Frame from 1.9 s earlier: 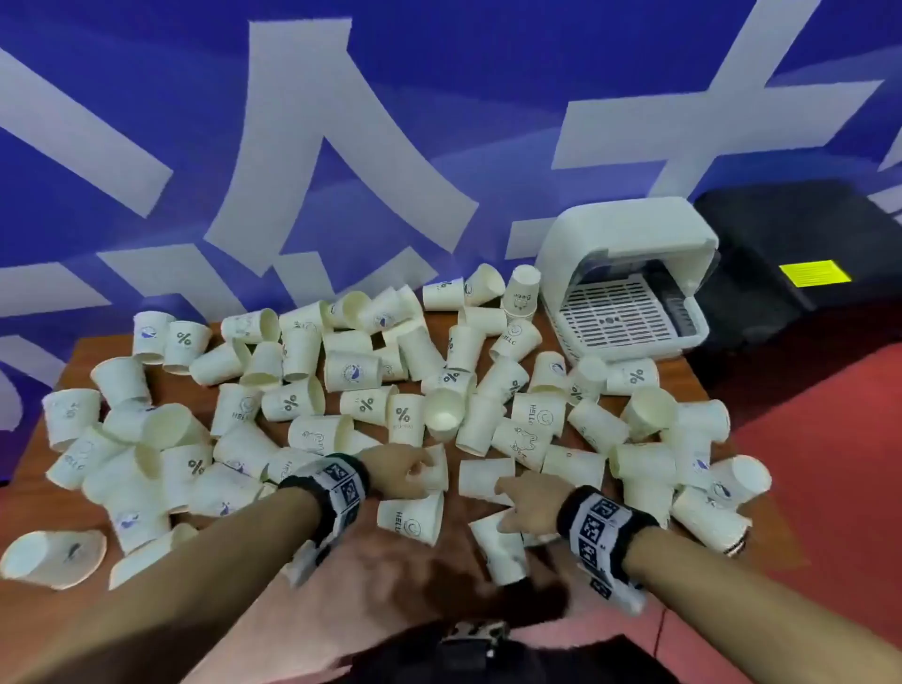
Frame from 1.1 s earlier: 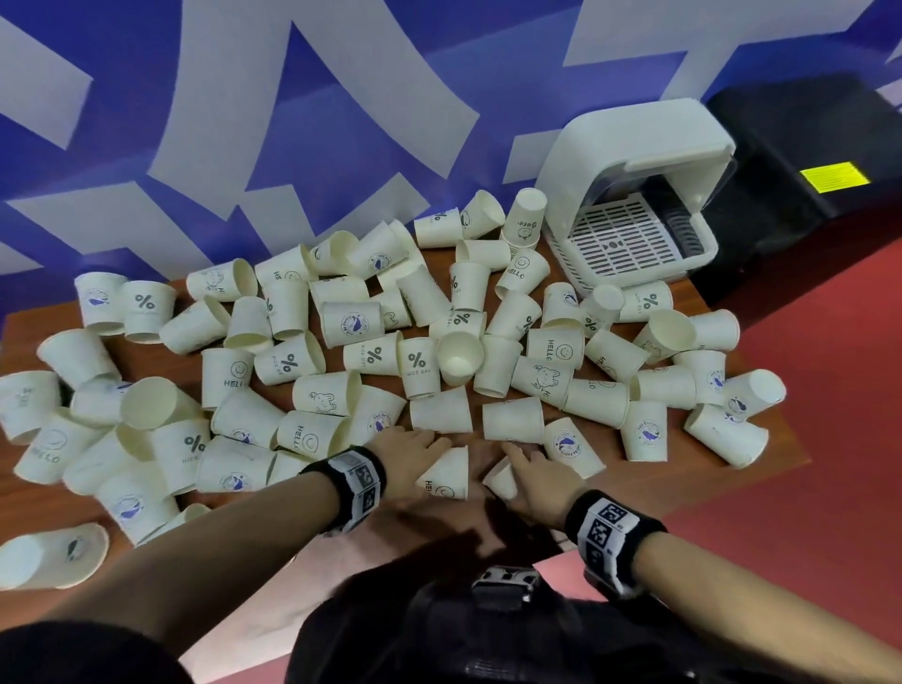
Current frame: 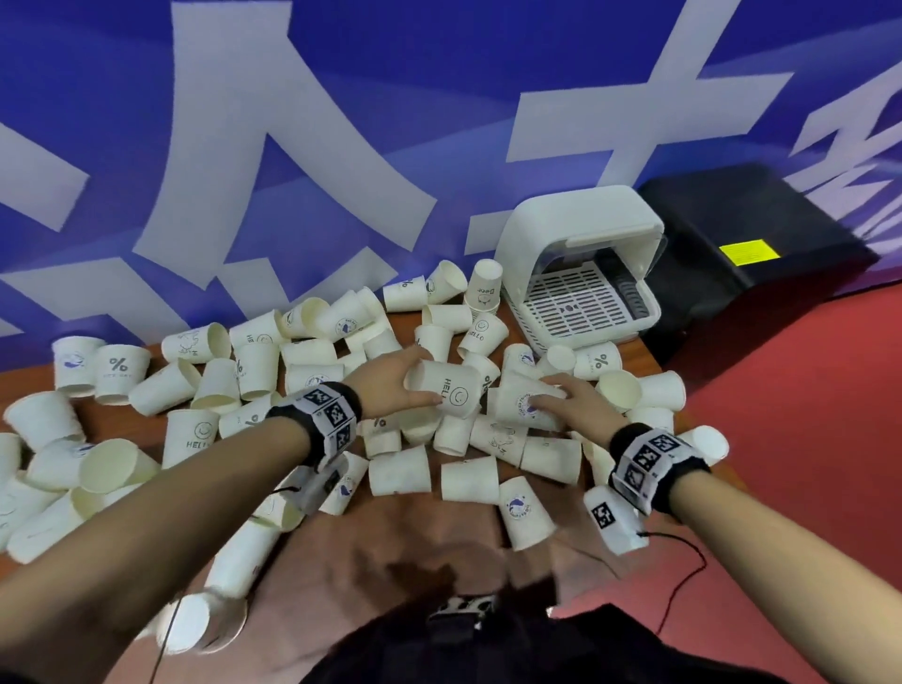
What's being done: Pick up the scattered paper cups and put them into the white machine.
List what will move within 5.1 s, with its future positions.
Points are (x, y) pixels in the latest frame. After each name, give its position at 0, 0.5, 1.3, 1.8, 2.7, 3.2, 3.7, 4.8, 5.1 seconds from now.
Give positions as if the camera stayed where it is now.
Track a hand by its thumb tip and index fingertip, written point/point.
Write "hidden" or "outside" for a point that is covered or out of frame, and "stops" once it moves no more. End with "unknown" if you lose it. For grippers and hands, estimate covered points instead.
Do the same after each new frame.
white HELLO smiley paper cup: (445, 386) (544, 324) (597, 295) (590, 307) (598, 310) stops
white paper cup with blue logo: (528, 402) (619, 333) (635, 286) (625, 304) (641, 303) stops
white paper cup with blue logo: (612, 482) (612, 482) (612, 482) (612, 482) (612, 482) (613, 496) (599, 503) (640, 368) (615, 313)
white paper cup with blue logo: (675, 486) (675, 486) (675, 486) (675, 486) (675, 486) (668, 488) (651, 494) (711, 384) (703, 324)
left hand: (442, 398)/(430, 361) (543, 333)/(521, 298) (593, 301)/(581, 275) (593, 312)/(586, 287) (625, 380)/(628, 350) (578, 498)/(611, 487) (593, 484)/(595, 491) (660, 383)/(677, 339) (641, 322)/(636, 279)
right hand: (529, 399)/(534, 387) (625, 337)/(625, 313) (641, 290)/(652, 273) (629, 305)/(629, 290) (676, 366)/(668, 343) (687, 469)/(674, 453) (668, 504)/(657, 463) (715, 394)/(725, 337) (704, 329)/(722, 276)

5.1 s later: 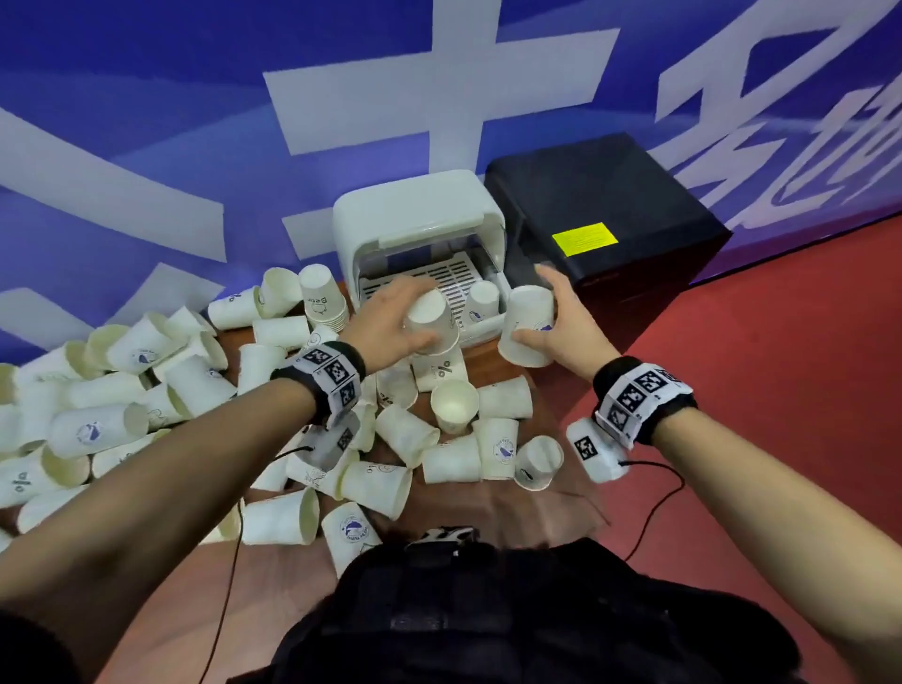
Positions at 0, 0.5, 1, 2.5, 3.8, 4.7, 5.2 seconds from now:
white paper cup with blue logo: (430, 322) (403, 298) (401, 302) (413, 303) hidden (477, 297) (477, 297)
white paper cup with blue logo: (527, 326) (489, 273) (483, 285) (475, 306) hidden hidden hidden
left hand: (438, 335)/(434, 285) (403, 301)/(396, 261) (397, 304)/(388, 273) (406, 303)/(399, 275) (460, 304)/(502, 293) (383, 387)/(398, 378) (351, 515)/(350, 494)
right hand: (513, 336)/(534, 272) (487, 275)/(497, 238) (474, 267)/(490, 246) (470, 301)/(478, 271) (525, 319)/(522, 300) (479, 389)/(471, 375) (413, 473)/(408, 458)

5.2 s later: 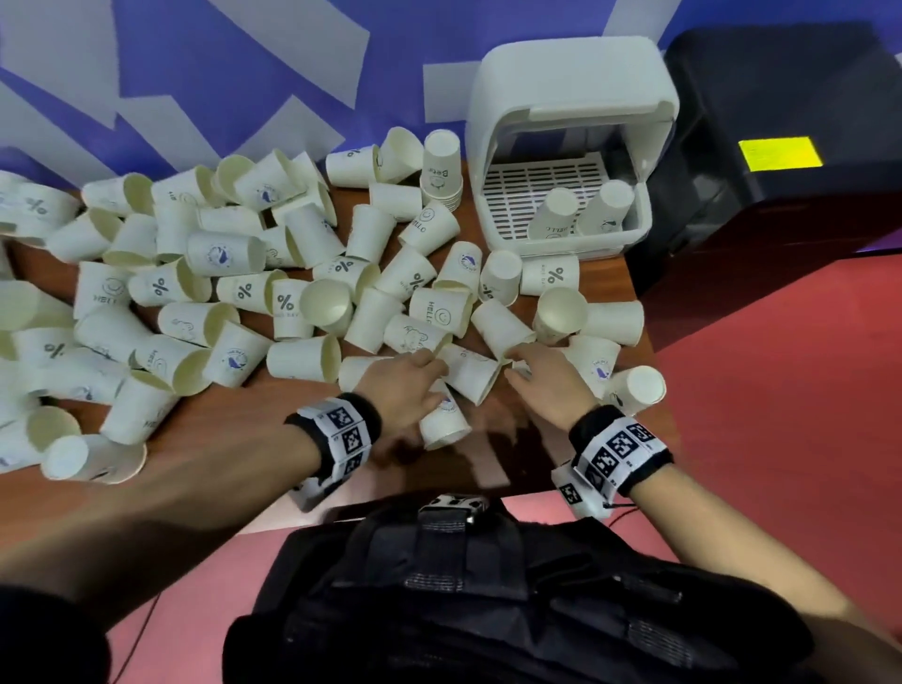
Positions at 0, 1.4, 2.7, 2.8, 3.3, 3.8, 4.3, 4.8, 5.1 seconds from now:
white paper cup with blue logo: (443, 419) (424, 439) (527, 204) (524, 198) (524, 186) (508, 191) (556, 178) (630, 174) (629, 180)
white HELLO smiley paper cup: (469, 372) (475, 397) (612, 188) (604, 179) (579, 180) (554, 211) (569, 216) stops
left hand: (444, 390)/(442, 372) (400, 445)/(418, 409) (522, 218)/(505, 176) (518, 211)/(502, 169) (519, 197)/(500, 160) (501, 206)/(484, 170) (543, 196)/(537, 154) (618, 189)/(627, 153) (620, 189)/(632, 153)
right hand: (509, 369)/(504, 354) (461, 418)/(477, 342) (609, 201)/(630, 161) (601, 193)/(620, 153) (574, 186)/(584, 152) (553, 226)/(551, 197) (642, 217)/(632, 188) (659, 245)/(653, 216) (661, 250)/(656, 220)

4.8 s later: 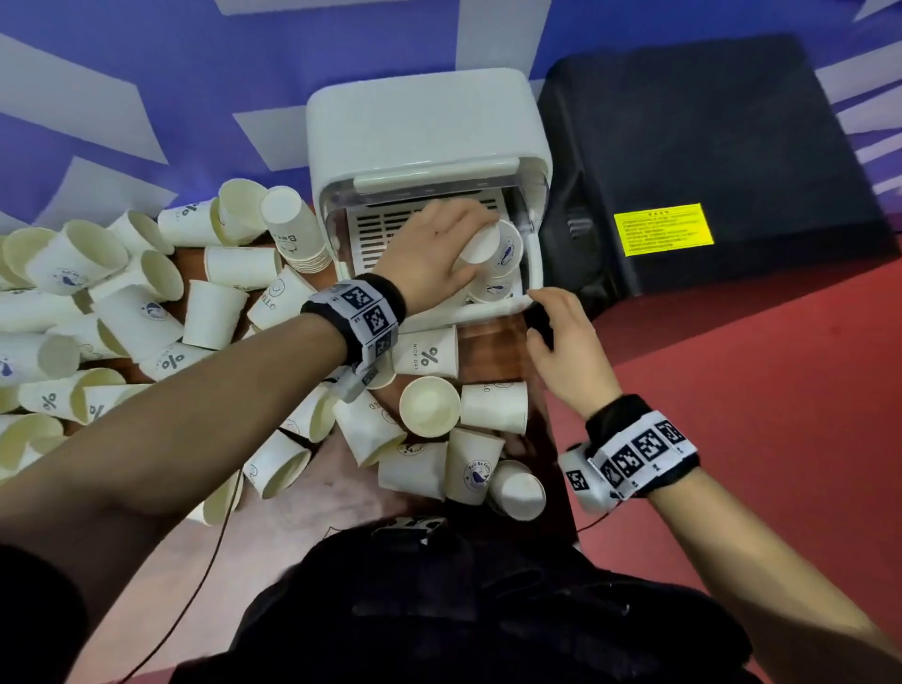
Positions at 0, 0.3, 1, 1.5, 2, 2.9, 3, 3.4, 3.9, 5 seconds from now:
white paper cup with blue logo: (493, 250) (496, 255) (493, 272) (483, 281) (483, 281) (483, 281) (483, 281) (483, 281) (483, 281) hidden
white paper cup with blue logo: (516, 489) (516, 489) (516, 489) (516, 489) (512, 494) (553, 469) (557, 462) (541, 422) (506, 273) (482, 272)
white paper cup with blue logo: (472, 465) (472, 465) (472, 465) (472, 465) (480, 474) (472, 481) (476, 478) (464, 419) (388, 289) (416, 262)
left hand: (481, 268)/(490, 222) (486, 266)/(498, 221) (485, 284)/(503, 247) (455, 376)/(477, 352) (458, 503)/(494, 467) (441, 476)/(478, 460) (431, 491)/(464, 470) (457, 452)/(477, 380) (394, 319)/(380, 246) (419, 283)/(401, 216)
right hand: (536, 332)/(530, 294) (541, 335)/(536, 297) (532, 351)/(530, 314) (525, 406)/(519, 373) (507, 518)/(508, 471) (554, 486)/(571, 442) (558, 482)/(577, 437) (543, 440)/(561, 391) (517, 296)/(525, 233) (502, 286)/(503, 242)

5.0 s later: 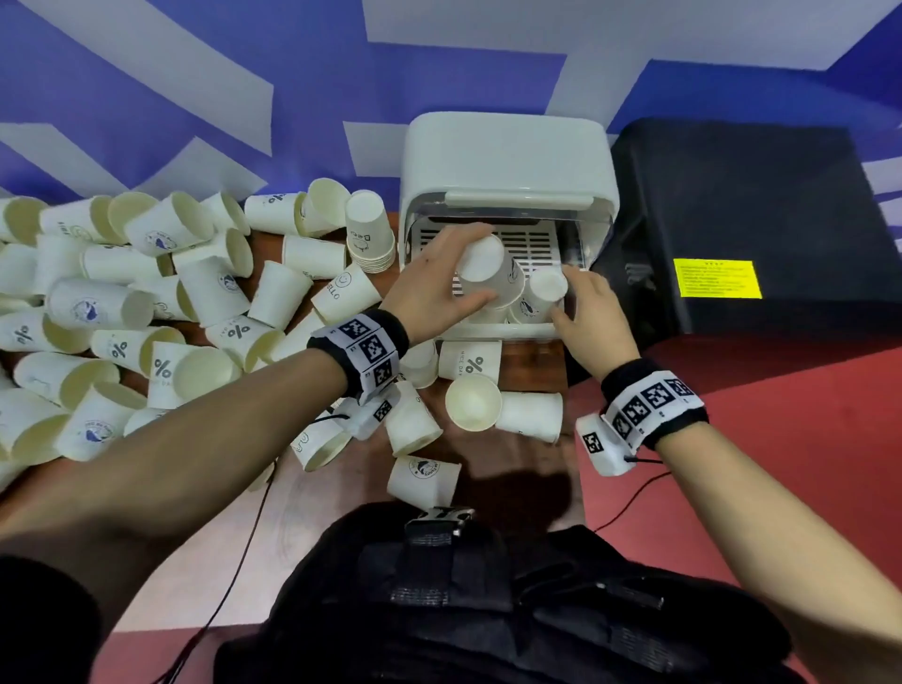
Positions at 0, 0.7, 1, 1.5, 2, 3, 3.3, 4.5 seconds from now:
white paper cup with blue logo: (489, 274) (552, 288) (543, 297) stops
white paper cup with blue logo: (423, 482) (423, 482) (423, 482) (423, 482) (423, 482) (431, 501) (441, 483) (393, 294)
white HELLO smiley paper cup: (530, 416) (530, 416) (530, 416) (530, 416) (520, 467) (501, 522) (505, 506) (466, 280)
left hand: (491, 292)/(485, 231) (547, 297)/(562, 255) (543, 310)/(552, 272) (525, 321)/(544, 278) (438, 431)/(435, 401) (414, 525)/(432, 470) (423, 510)/(438, 447) (386, 299)/(373, 259)
right hand: (557, 310)/(562, 270) (587, 386)/(587, 349) (578, 384)/(576, 353) (565, 386)/(560, 363) (520, 465)/(524, 435) (488, 506)/(501, 463) (497, 469)/(514, 444) (483, 286)/(497, 244)

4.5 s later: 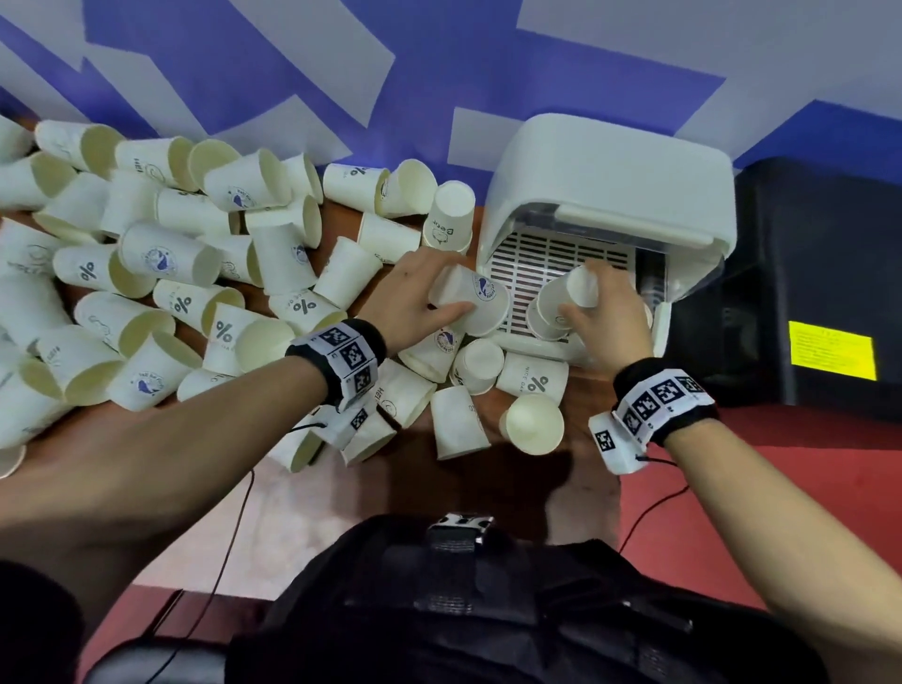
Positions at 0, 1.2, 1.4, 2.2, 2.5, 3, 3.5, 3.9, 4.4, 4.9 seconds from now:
white paper cup with blue logo: (472, 299) (607, 313) (635, 312) (627, 326) (617, 323) stops
white HELLO smiley paper cup: (561, 303) (565, 324) stops
white paper cup with line drawing: (531, 423) (531, 423) (531, 423) (531, 423) (531, 423) (531, 423) (509, 421) (476, 399) (445, 359) (482, 331)
white paper cup with percent sign: (533, 379) (533, 379) (533, 379) (533, 379) (533, 379) (533, 379) (533, 379) (529, 382) (531, 400) (592, 401)
left hand: (468, 305)/(460, 259) (590, 325)/(604, 276) (613, 321)/(643, 282) (619, 332)/(654, 313) (575, 337)/(598, 321) (523, 454)/(568, 420) (493, 447)/(516, 396) (465, 425)/(474, 373) (439, 401)/(431, 348) (488, 371)/(469, 342)
right hand: (565, 306)/(588, 264) (645, 383)/(664, 349) (657, 396)/(675, 361) (629, 403)/(640, 371) (598, 399)/(595, 380) (607, 414)/(607, 399) (596, 401)/(588, 384) (544, 384)/(541, 362) (522, 425)/(536, 357) (578, 412)/(612, 373)

